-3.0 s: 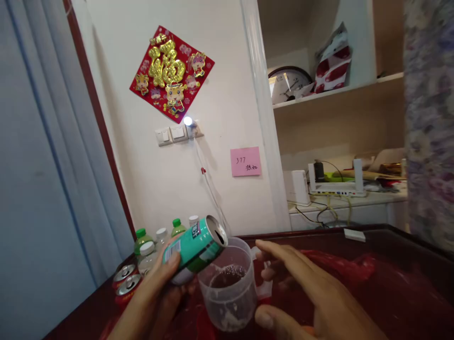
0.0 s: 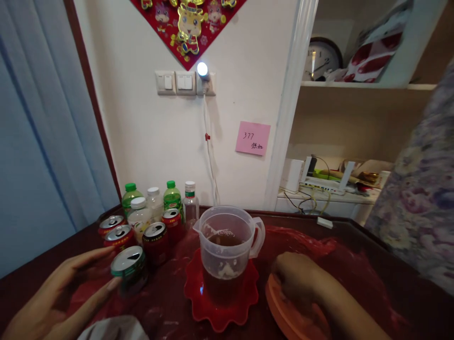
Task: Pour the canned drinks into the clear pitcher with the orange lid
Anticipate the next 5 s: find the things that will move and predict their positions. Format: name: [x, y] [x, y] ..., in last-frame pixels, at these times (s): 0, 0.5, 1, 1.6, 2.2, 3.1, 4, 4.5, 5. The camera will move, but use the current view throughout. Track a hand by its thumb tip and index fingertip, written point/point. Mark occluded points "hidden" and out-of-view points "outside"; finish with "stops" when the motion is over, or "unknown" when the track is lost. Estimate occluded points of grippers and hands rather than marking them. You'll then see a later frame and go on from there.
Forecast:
orange pitcher lid: [294, 312] [320, 319] [264, 263] [219, 218] [221, 232] [220, 233] [224, 226] stops
right hand: [290, 295]/[287, 291] [306, 306]/[312, 301] unknown

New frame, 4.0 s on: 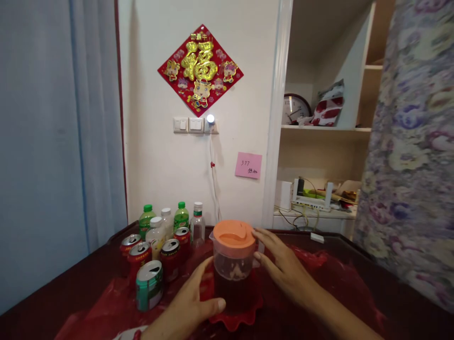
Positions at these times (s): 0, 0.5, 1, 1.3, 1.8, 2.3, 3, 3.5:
clear plastic pitcher: [233, 267] [233, 267] [233, 267] [233, 267] [233, 267] [233, 267] [239, 256] [280, 247]
orange pitcher lid: [233, 235] [233, 235] [233, 235] [233, 235] [233, 235] [233, 235] [244, 225] [283, 218]

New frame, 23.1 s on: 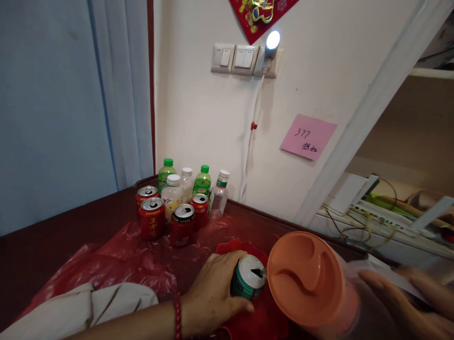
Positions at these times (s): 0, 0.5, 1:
clear plastic pitcher: hidden [334, 300] [321, 263]
orange pitcher lid: hidden [307, 268] [326, 228]
left hand: [255, 321]/[252, 264] [252, 314]/[251, 262] [248, 299]/[247, 254]

